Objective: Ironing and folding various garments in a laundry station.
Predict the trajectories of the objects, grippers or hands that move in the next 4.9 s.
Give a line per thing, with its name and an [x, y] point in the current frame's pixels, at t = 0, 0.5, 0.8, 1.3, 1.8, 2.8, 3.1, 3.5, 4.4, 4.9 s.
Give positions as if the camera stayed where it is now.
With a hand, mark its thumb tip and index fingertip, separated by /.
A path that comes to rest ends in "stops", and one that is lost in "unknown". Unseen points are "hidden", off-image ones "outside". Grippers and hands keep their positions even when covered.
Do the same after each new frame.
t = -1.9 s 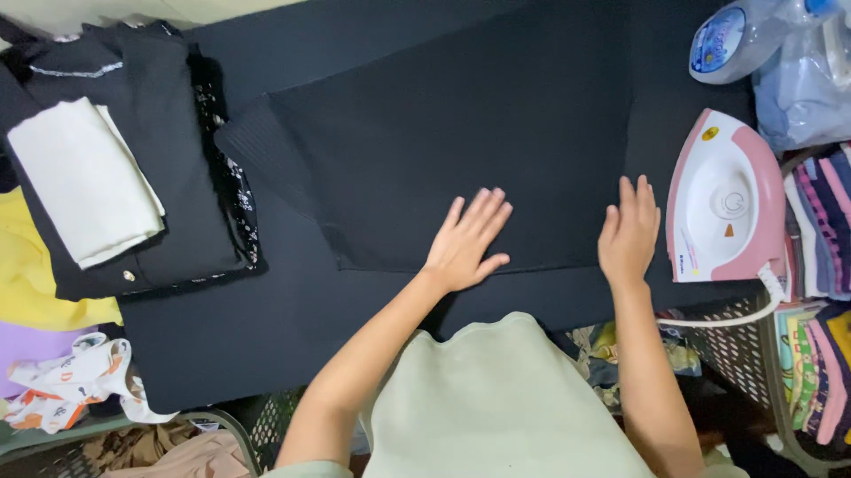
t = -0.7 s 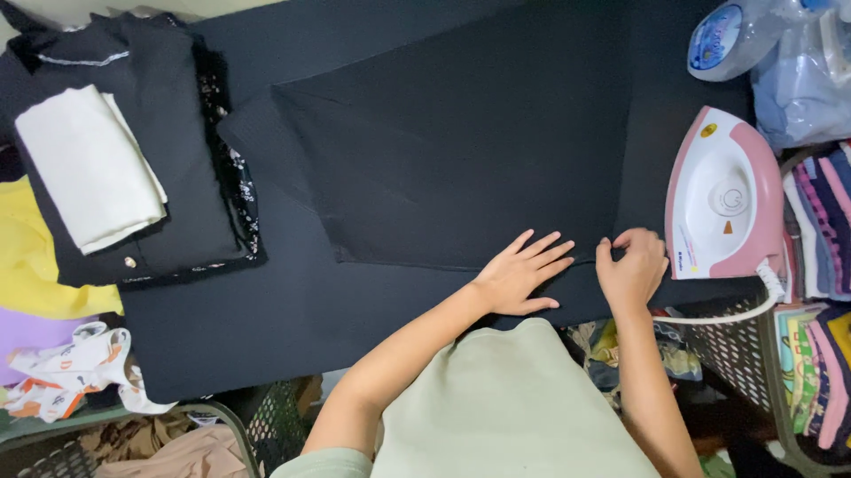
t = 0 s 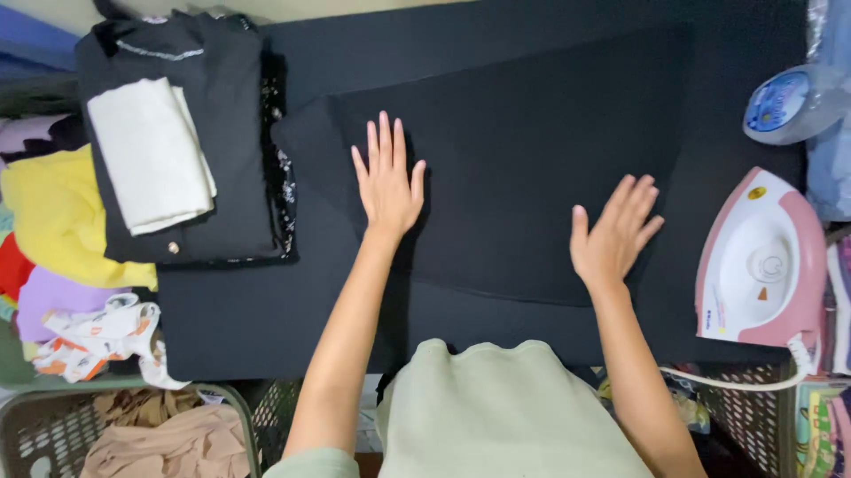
clear spray bottle with blue label: [800, 101] [797, 94] [749, 135] [555, 362] [681, 354] [737, 256] [790, 112] [773, 106] stops
pink and white iron: [761, 262] [761, 262] [761, 262] [761, 262] [761, 262] [761, 262] [761, 262] [770, 251] [434, 227] [419, 225]
left hand: [416, 162]/[385, 121] [366, 193]/[331, 162] [347, 205]/[326, 174] [321, 212]/[312, 180] [321, 212]/[311, 178] [324, 214]/[314, 176] stops
right hand: [581, 210]/[635, 180] [795, 91]/outside [833, 90]/[830, 87] [541, 307]/[540, 289] [705, 285]/[714, 260] [796, 210]/[809, 189] outside [773, 256]/[827, 256] [440, 192]/[471, 185] [404, 221]/[442, 203]

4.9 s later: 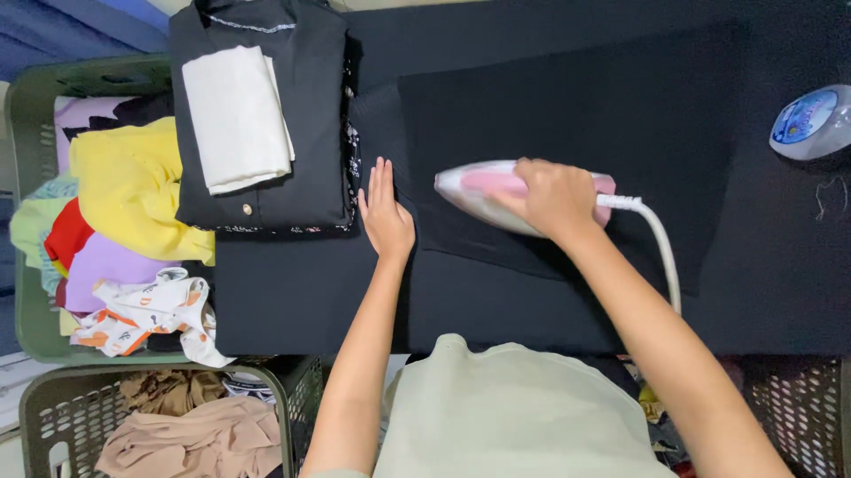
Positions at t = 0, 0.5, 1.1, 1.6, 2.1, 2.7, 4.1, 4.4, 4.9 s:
pink and white iron: [523, 197] [516, 215] [537, 230] [611, 239] [688, 225] [577, 132] [511, 163] [497, 137] [476, 84]
left hand: [390, 202]/[387, 162] [389, 202]/[388, 162] [395, 193]/[387, 164] [417, 191]/[388, 164] [416, 190]/[389, 164] [405, 190]/[386, 166] [391, 193]/[385, 164] stops
right hand: [486, 203]/[520, 190] [472, 220]/[507, 205] [503, 232]/[535, 216] [572, 241]/[609, 231] [648, 206]/[684, 205] [549, 142]/[589, 120] [484, 203]/[519, 175] [471, 172]/[505, 147] [449, 72]/[486, 65]

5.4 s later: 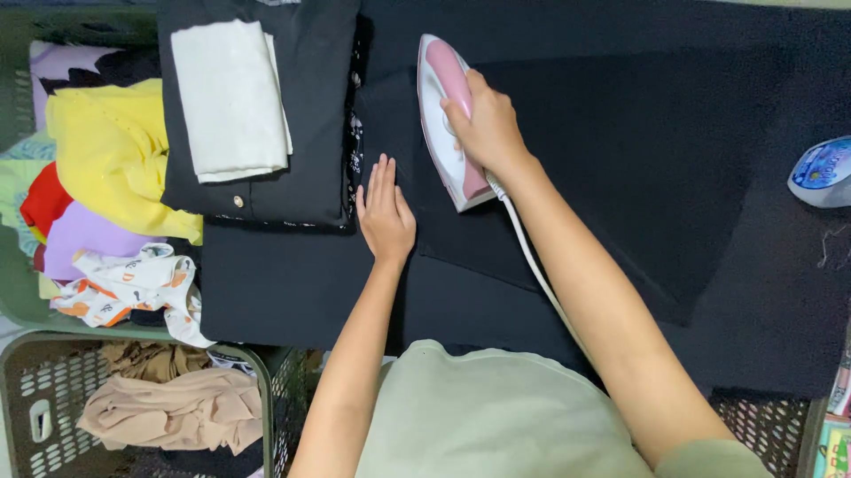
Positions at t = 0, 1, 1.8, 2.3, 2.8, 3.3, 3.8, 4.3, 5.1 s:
pink and white iron: [457, 126] [662, 161] [483, 231] [649, 252] [712, 248] [722, 136] [725, 124] [710, 134] [657, 97]
left hand: [394, 190]/[389, 159] [411, 195]/[388, 167] [407, 194]/[388, 166] [419, 196]/[387, 164] [446, 192]/[414, 156] [546, 227]/[529, 180] stops
right hand: [444, 105]/[461, 82] [689, 134]/[699, 126] [471, 216]/[492, 182] [666, 237]/[686, 224] [727, 246]/[753, 224] [750, 114]/[780, 111] [747, 110]/[779, 100] [726, 122]/[751, 108] [673, 88]/[677, 62]

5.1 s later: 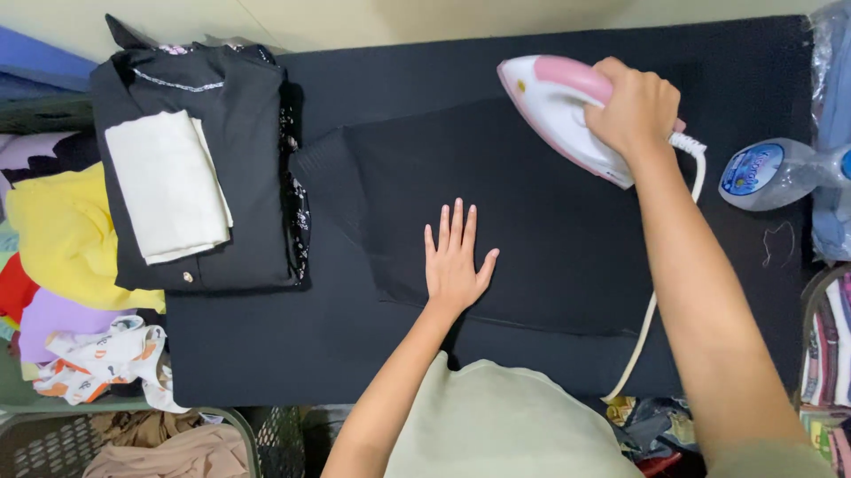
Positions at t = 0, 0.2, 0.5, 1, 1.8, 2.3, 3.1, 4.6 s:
pink and white iron: [581, 117] [549, 148] [512, 128] [484, 141] [567, 142] [601, 184] [690, 150] [740, 312]
left hand: [494, 250]/[470, 206] [495, 249]/[458, 206] [494, 248]/[446, 209] [495, 248]/[441, 210] [493, 252]/[441, 215] [494, 249]/[448, 209] [494, 250]/[457, 206] [317, 158]/[307, 138]
right hand: [594, 106]/[592, 82] [561, 139]/[559, 123] [528, 129]/[523, 109] [483, 136]/[474, 119] [580, 131]/[581, 117] [620, 175]/[631, 150] [700, 139]/[765, 123] [662, 107]/[665, 88]

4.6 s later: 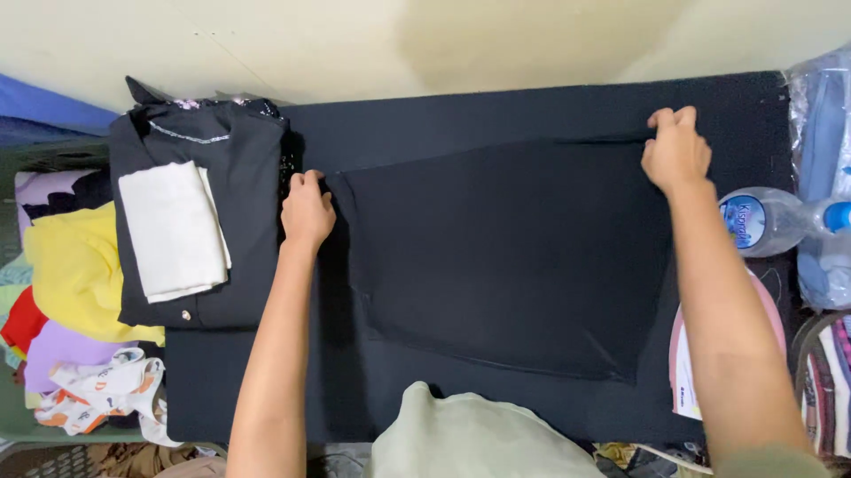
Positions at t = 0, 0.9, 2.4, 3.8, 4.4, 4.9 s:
black garment: [505, 252] [588, 96] [514, 234] stops
pink and white iron: [725, 343] [725, 343] [724, 336] [471, 330] [546, 319] [689, 349]
left hand: [327, 195]/[317, 177] [206, 162]/[198, 150] [329, 309]/[328, 292] [349, 308]/[337, 292] [451, 282]/[438, 245] [453, 283]/[440, 247]
right hand: [651, 145]/[653, 128] outside [728, 331]/[749, 323] [475, 325]/[486, 303] [537, 313]/[559, 296] [687, 348]/[714, 338]

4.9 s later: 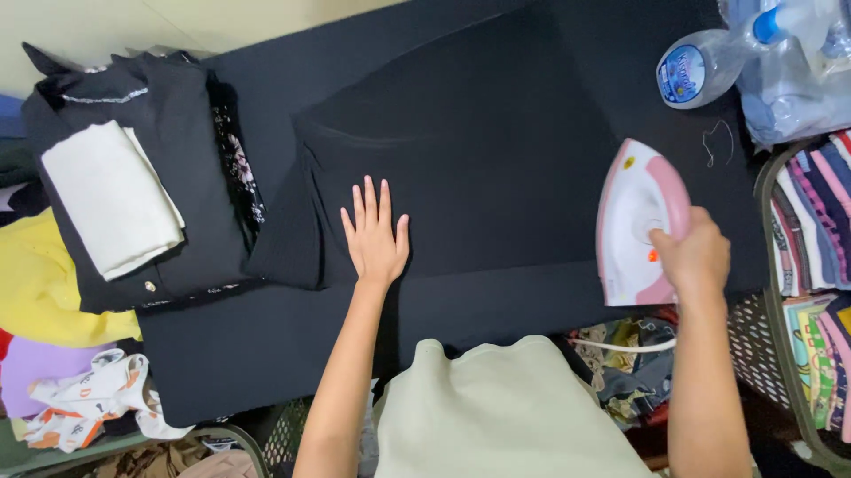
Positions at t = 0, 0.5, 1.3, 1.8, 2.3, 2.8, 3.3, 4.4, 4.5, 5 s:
pink and white iron: [644, 226] [562, 138] [486, 105] [444, 102] [394, 114] [368, 106] [387, 145] [725, 204] [724, 200] [728, 197]
left hand: [404, 216]/[382, 181] [420, 207]/[377, 173] [423, 208]/[361, 177] [391, 203]/[329, 177] [348, 197]/[292, 169] [347, 197]/[287, 170] [308, 201]/[293, 169] [322, 236]/[293, 212] [323, 248]/[296, 225] [283, 251]/[275, 267]
right hand: [650, 234]/[676, 218] [575, 130]/[590, 105] [502, 98]/[488, 82] [458, 93]/[439, 71] [397, 107]/[378, 91] [368, 95]/[352, 76] [386, 131]/[372, 111] [738, 185]/[789, 174] [730, 194]/[761, 179] [622, 212]/[648, 221]

